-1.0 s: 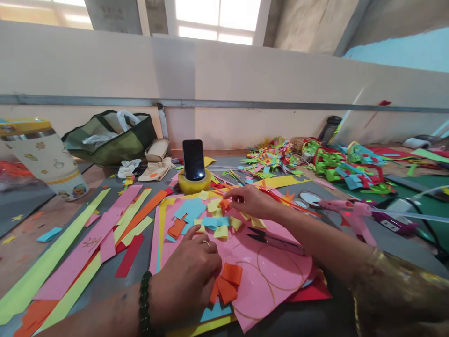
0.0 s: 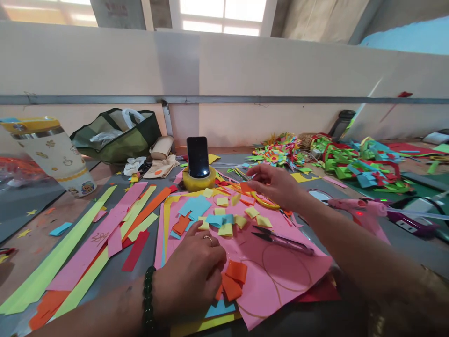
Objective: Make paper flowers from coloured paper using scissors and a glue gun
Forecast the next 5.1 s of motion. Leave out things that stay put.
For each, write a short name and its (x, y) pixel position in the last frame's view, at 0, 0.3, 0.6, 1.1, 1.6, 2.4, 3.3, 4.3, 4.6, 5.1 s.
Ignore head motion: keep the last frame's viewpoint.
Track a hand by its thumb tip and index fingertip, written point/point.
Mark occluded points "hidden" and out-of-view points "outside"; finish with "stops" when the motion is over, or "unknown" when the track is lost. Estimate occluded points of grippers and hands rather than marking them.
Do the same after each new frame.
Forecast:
orange paper flower: (230, 280) (222, 275) stops
folded orange paper petal: (246, 187) (236, 194) (210, 224) (246, 225) (229, 255) (234, 258) (232, 255) (232, 257) stops
left hand: (214, 267)/(219, 277) (218, 231)/(214, 207) (219, 227)/(219, 229) (198, 230)/(211, 223) (213, 258)/(214, 275) (208, 263)/(222, 271) (212, 262)/(221, 272) (211, 260)/(219, 265) (206, 260)/(213, 266) (206, 259)/(211, 266)
right hand: (245, 185)/(247, 179) (235, 190)/(235, 187) (213, 220)/(212, 217) (249, 217)/(247, 215) (231, 255)/(227, 253) (232, 250)/(226, 255) (243, 258)/(230, 254) (251, 252)/(230, 255) (244, 256)/(233, 265) (245, 257)/(236, 266)

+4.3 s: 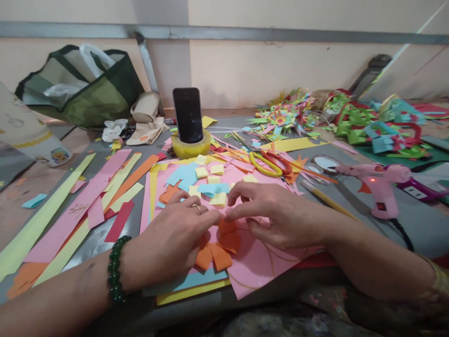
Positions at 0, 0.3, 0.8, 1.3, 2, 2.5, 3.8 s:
orange paper flower: (216, 245) (216, 245) (215, 246) (214, 243) (216, 243) (228, 254) (245, 231)
left hand: (202, 230)/(211, 235) (197, 231)/(205, 237) (197, 230)/(203, 236) (181, 212)/(204, 213) (206, 210)/(200, 216) (215, 231)/(206, 229) (242, 217)/(242, 208)
right hand: (248, 222)/(224, 226) (240, 225)/(227, 234) (241, 227)/(231, 235) (252, 207)/(235, 224) (257, 189)/(249, 205) (256, 194)/(242, 207) (256, 207)/(246, 177)

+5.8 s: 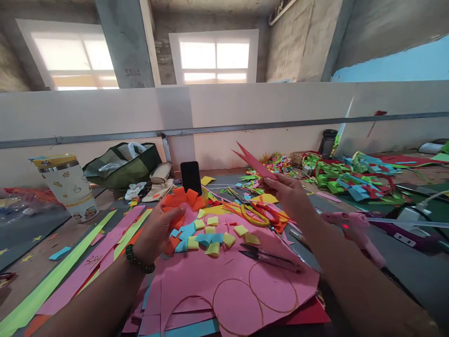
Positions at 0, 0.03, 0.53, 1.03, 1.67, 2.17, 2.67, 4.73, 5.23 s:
pink hot glue gun: (353, 225) (353, 225) (353, 225) (353, 225) (353, 225) (362, 222) hidden (369, 255) (357, 219)
orange paper flower: (181, 210) (179, 210) (192, 211) (191, 212) (211, 275) (208, 277) (209, 277) (209, 274) (208, 272)
pointed pink paper strip: (256, 165) (254, 165) (256, 232) (244, 242) (238, 242) stops
left hand: (192, 207)/(180, 207) (192, 207)/(180, 207) (201, 214)/(193, 216) (203, 214)/(196, 213) (214, 255)/(204, 243) (205, 311)/(210, 308) (201, 309)/(201, 306) (205, 305)/(197, 307) unknown
right hand: (265, 181)/(262, 184) (266, 181)/(261, 185) (265, 219)/(264, 214) (243, 225)/(239, 224) (378, 248)/(385, 256) (345, 230)/(365, 248) unknown

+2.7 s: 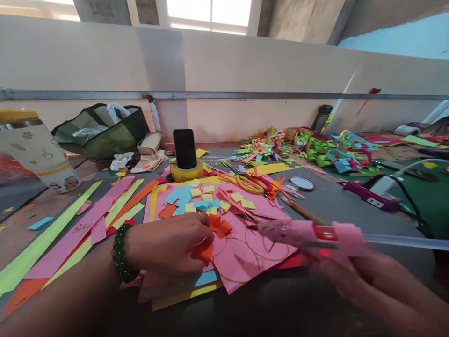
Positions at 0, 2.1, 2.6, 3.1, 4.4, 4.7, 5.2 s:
pink hot glue gun: hidden (368, 209) (348, 184) (341, 191) stops
orange paper flower: (211, 236) (210, 234) (210, 232) (209, 231) (194, 227) (194, 230) (192, 233)
pointed pink paper strip: (237, 206) (237, 206) (237, 206) (237, 206) (232, 225) (221, 237) (221, 227)

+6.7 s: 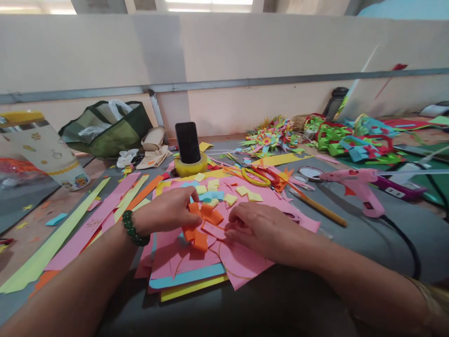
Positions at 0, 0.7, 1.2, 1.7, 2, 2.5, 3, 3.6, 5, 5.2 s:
orange paper flower: (201, 224) (202, 224) (204, 225) (206, 224) (202, 222) (198, 195) (207, 203) (222, 213) hidden (104, 135)
pointed pink paper strip: (219, 233) (217, 233) (218, 236) (222, 236) (224, 228) (222, 209) (225, 214) hidden hidden (108, 99)
left hand: (200, 220)/(198, 207) (197, 216)/(206, 201) (199, 222)/(213, 187) (197, 222)/(211, 184) (198, 217)/(213, 178) (196, 193)/(202, 161) (206, 203)/(213, 167) (222, 214)/(220, 178) unknown
right hand: (227, 233)/(232, 228) (232, 230)/(234, 228) (225, 233)/(219, 235) (236, 227)/(213, 230) (231, 215)/(229, 214) (224, 218)/(226, 221) (223, 215)/(236, 228) (234, 220)/(228, 204) (233, 159)/(234, 163) (236, 150)/(240, 160)

